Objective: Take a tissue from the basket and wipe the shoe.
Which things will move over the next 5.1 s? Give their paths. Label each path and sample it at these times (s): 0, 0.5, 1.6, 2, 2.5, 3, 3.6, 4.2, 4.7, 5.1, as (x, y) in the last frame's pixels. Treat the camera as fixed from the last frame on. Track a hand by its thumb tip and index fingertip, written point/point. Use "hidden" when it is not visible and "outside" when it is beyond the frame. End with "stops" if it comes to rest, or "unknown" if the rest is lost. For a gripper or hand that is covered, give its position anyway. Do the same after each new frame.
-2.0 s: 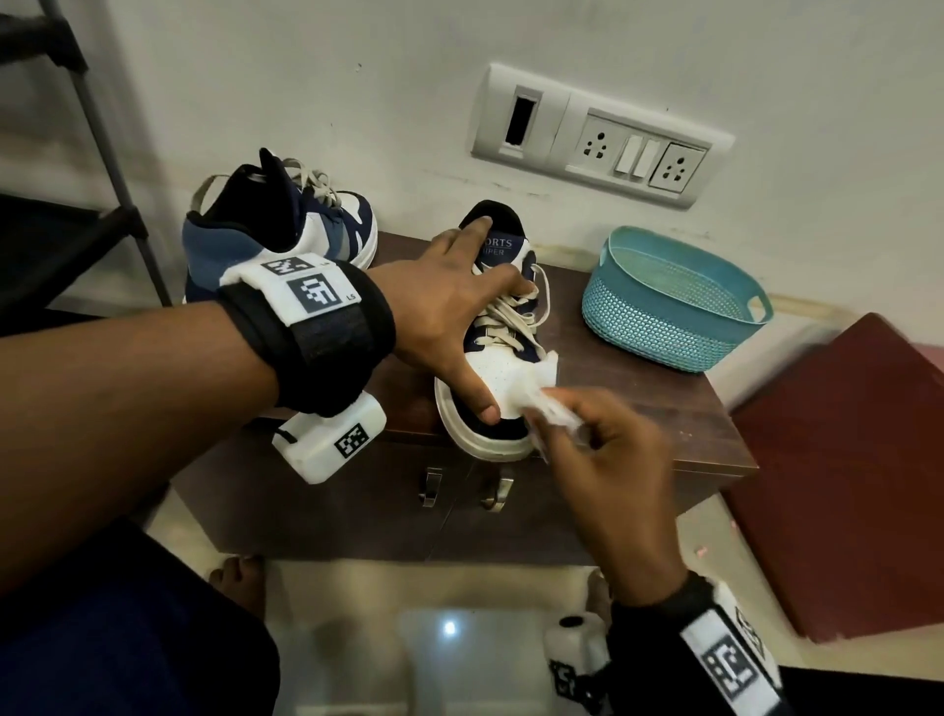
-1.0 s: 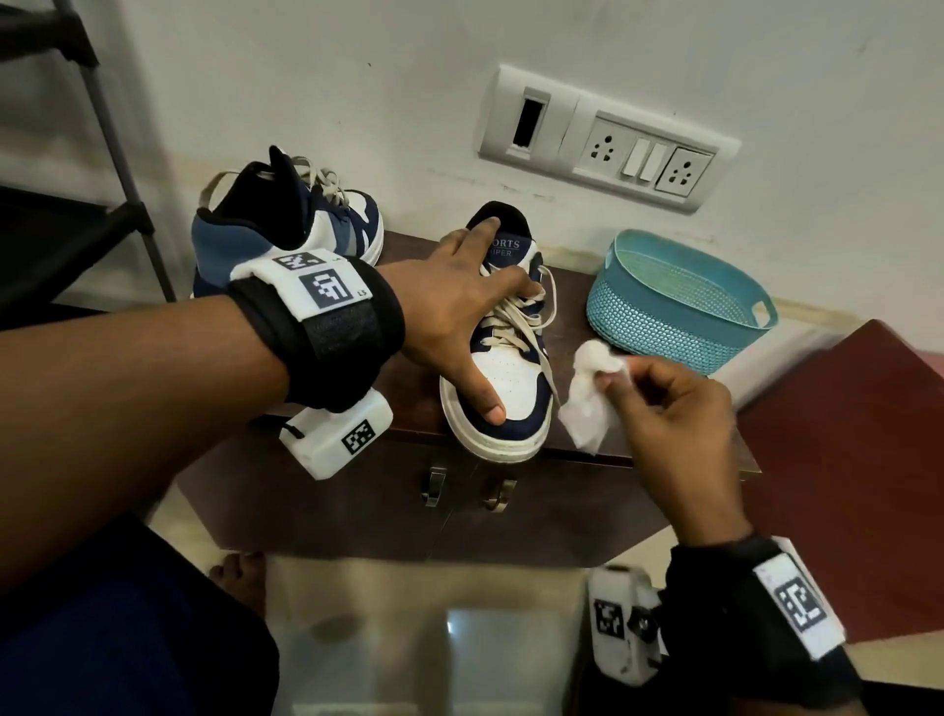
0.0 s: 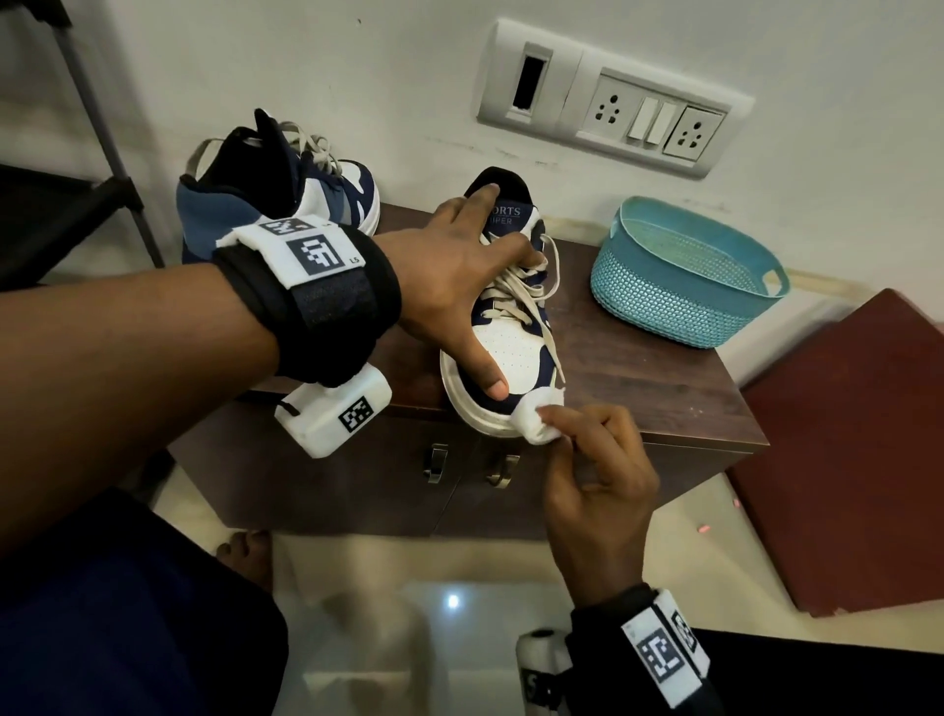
crumpled white tissue: (537, 415) (547, 403) (513, 415) (529, 410) (563, 393) (561, 377) (515, 413) (512, 405) (527, 334) (533, 362)
right hand: (559, 440)/(541, 417) (539, 429)/(540, 407) (533, 435)/(519, 409) (544, 432)/(530, 406) (565, 377)/(555, 366) (562, 368)/(553, 356) (536, 436)/(519, 414) (523, 425)/(507, 403) (539, 339)/(522, 328) (545, 369)/(523, 365)

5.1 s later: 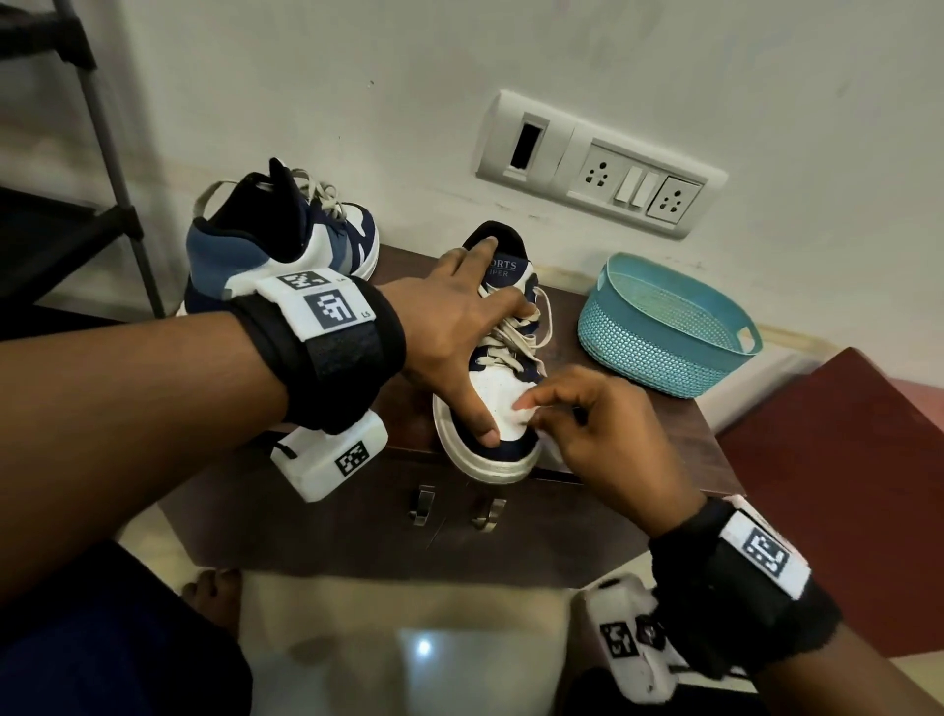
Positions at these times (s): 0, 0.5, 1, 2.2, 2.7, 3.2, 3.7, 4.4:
crumpled white tissue: (524, 409) (543, 438) (535, 449) (508, 456) (511, 461) (509, 460) (600, 406) (541, 420)
right hand: (535, 416)/(514, 411) (542, 453)/(532, 433) (537, 467)/(523, 447) (518, 486)/(503, 464) (523, 487)/(509, 466) (525, 486)/(508, 465) (614, 400)/(613, 379) (546, 430)/(532, 412)

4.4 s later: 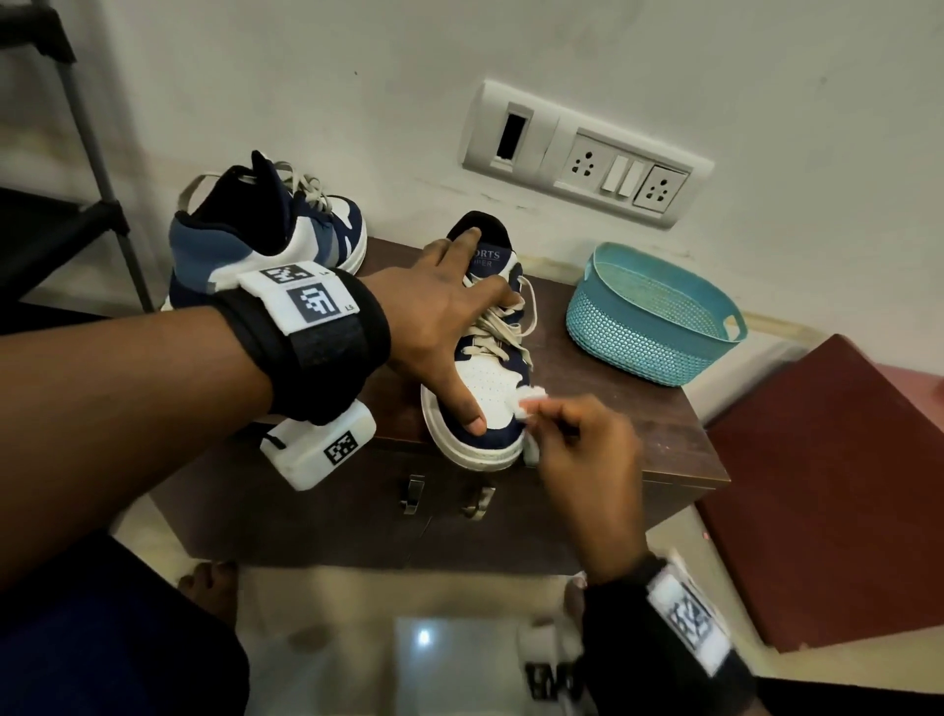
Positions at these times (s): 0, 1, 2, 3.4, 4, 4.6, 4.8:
crumpled white tissue: (528, 409) (505, 478) (598, 454) (584, 430) (560, 434) (425, 398) (485, 383)
left hand: (479, 427)/(513, 291) (477, 429)/(518, 297) (491, 407)/(518, 296) (493, 396)/(492, 377) (444, 257)/(393, 274) (390, 432)/(417, 328) (389, 432)/(414, 327)
right hand: (533, 418)/(519, 401) (509, 477)/(515, 453) (597, 470)/(598, 457) (605, 436)/(626, 414) (578, 433)/(592, 411) (433, 424)/(422, 410) (497, 399)/(485, 381)

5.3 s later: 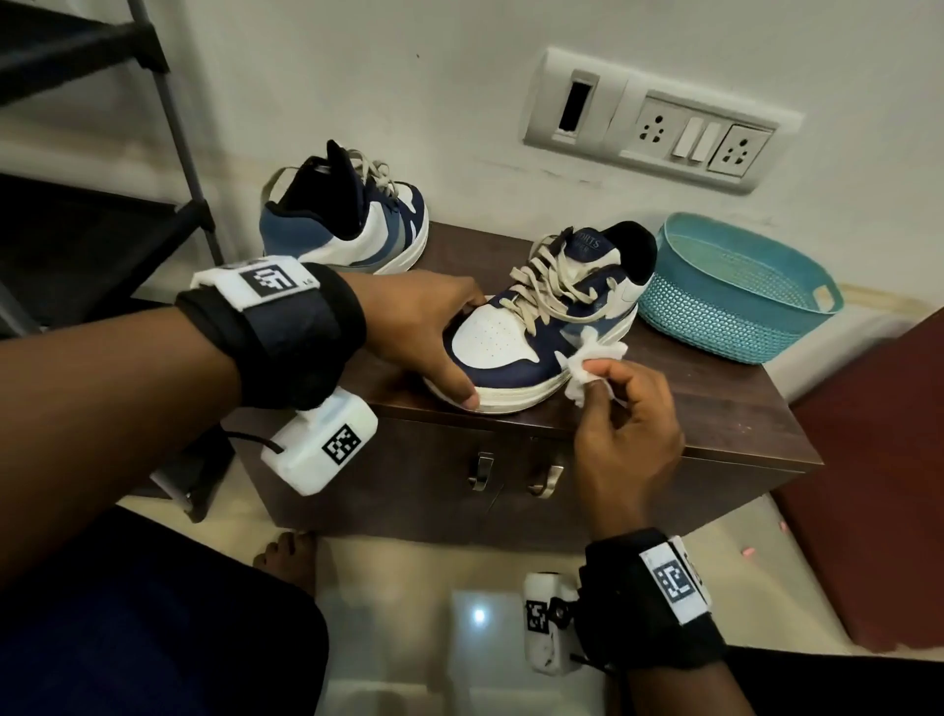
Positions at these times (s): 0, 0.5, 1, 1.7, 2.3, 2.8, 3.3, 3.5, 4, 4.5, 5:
crumpled white tissue: (588, 362) (549, 385) (648, 357) (540, 342) (563, 344) (562, 360) (570, 371) (557, 355) (566, 359) (532, 375) (558, 371)
left hand: (483, 396)/(486, 309) (482, 373)/(484, 308) (474, 374)/(484, 308) (475, 372)/(486, 306) (474, 377)/(485, 307) (472, 376)/(487, 308) (471, 375)/(485, 310) (469, 374)/(482, 308) stops
right hand: (593, 382)/(586, 366) (568, 406)/(549, 392) (654, 383)/(643, 365) (550, 357)/(542, 352) (573, 359)/(560, 351) (570, 373)/(560, 368) (577, 385)/(568, 387) (564, 367)/(557, 368) (569, 377)/(564, 370) (540, 410)/(520, 398) (577, 396)/(558, 388)

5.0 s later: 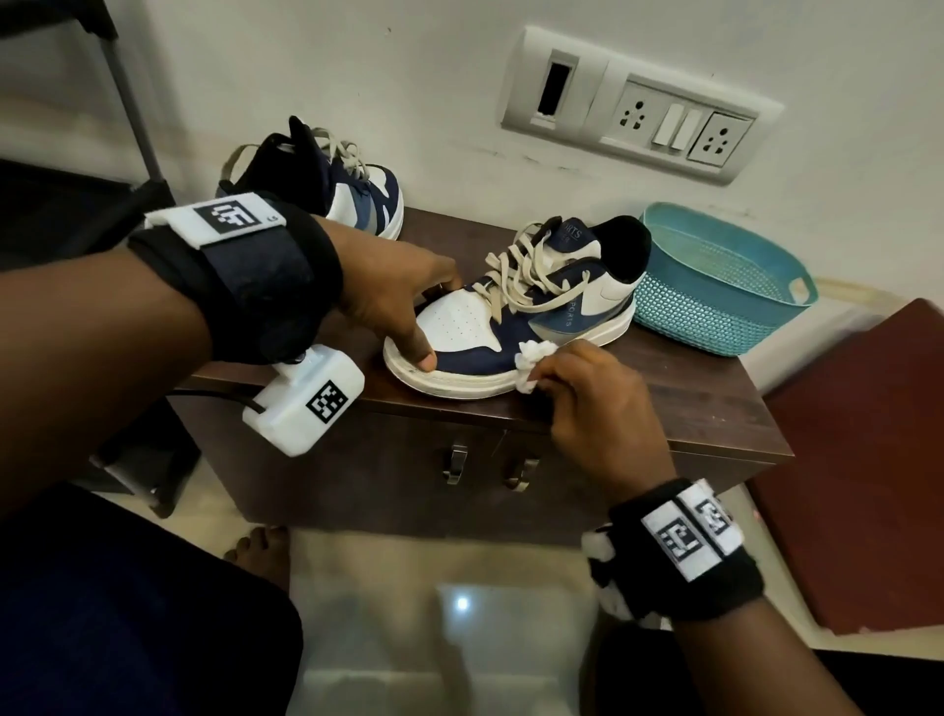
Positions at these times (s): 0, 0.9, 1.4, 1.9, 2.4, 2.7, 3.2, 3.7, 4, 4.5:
crumpled white tissue: (533, 363) (648, 335) (614, 354) (523, 339) (595, 304) (581, 308) (558, 334) (575, 343) (575, 351) (573, 358)
navy and white sneaker: (521, 309) (524, 312) (521, 314) (506, 325) stops
left hand: (434, 362)/(456, 296) (438, 362)/(458, 281) (482, 391)/(485, 277) (453, 398)/(473, 276) (451, 394)/(471, 269) (453, 393)/(468, 278) stops
right hand: (552, 389)/(533, 380) (652, 349)/(654, 340) (629, 363)/(629, 340) (539, 350)/(533, 338) (611, 315)/(609, 300) (593, 319)/(591, 306) (559, 341)/(566, 328) (593, 357)/(583, 338) (597, 364)/(584, 353) (593, 365)/(585, 353)

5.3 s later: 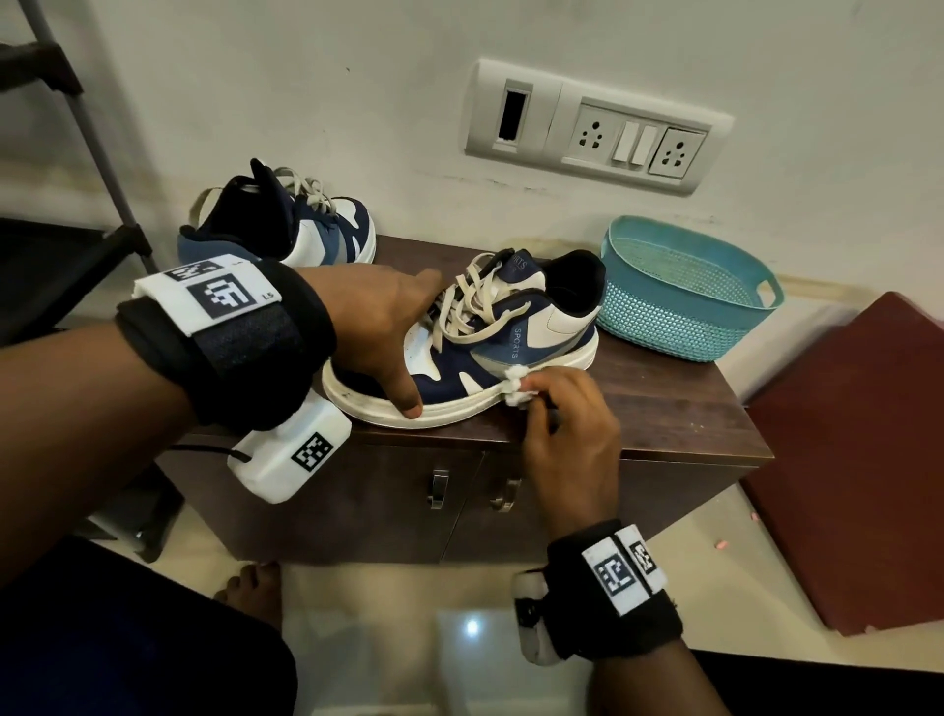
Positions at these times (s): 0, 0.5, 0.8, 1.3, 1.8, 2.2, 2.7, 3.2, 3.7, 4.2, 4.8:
crumpled white tissue: (516, 385) (532, 381) (412, 416) (486, 368) (466, 371) (463, 365) (571, 344) (515, 321) (573, 321) (534, 349) (581, 371)
left hand: (417, 415)/(432, 301) (412, 414)/(429, 304) (406, 412)/(435, 302) (410, 412)/(431, 304) (409, 413)/(427, 307) (411, 413)/(432, 306) (405, 409)/(432, 304) (406, 411)/(428, 307) (413, 409)/(426, 306) (411, 409)/(426, 307) (393, 405)/(429, 303)
right hand: (534, 398)/(519, 387) (544, 398)/(528, 385) (422, 434)/(420, 420) (497, 386)/(491, 368) (466, 393)/(461, 377) (470, 383)/(466, 372) (575, 361)/(581, 340) (520, 344)/(517, 324) (574, 335)/(575, 322) (538, 365)/(536, 351) (576, 387)/(578, 372)

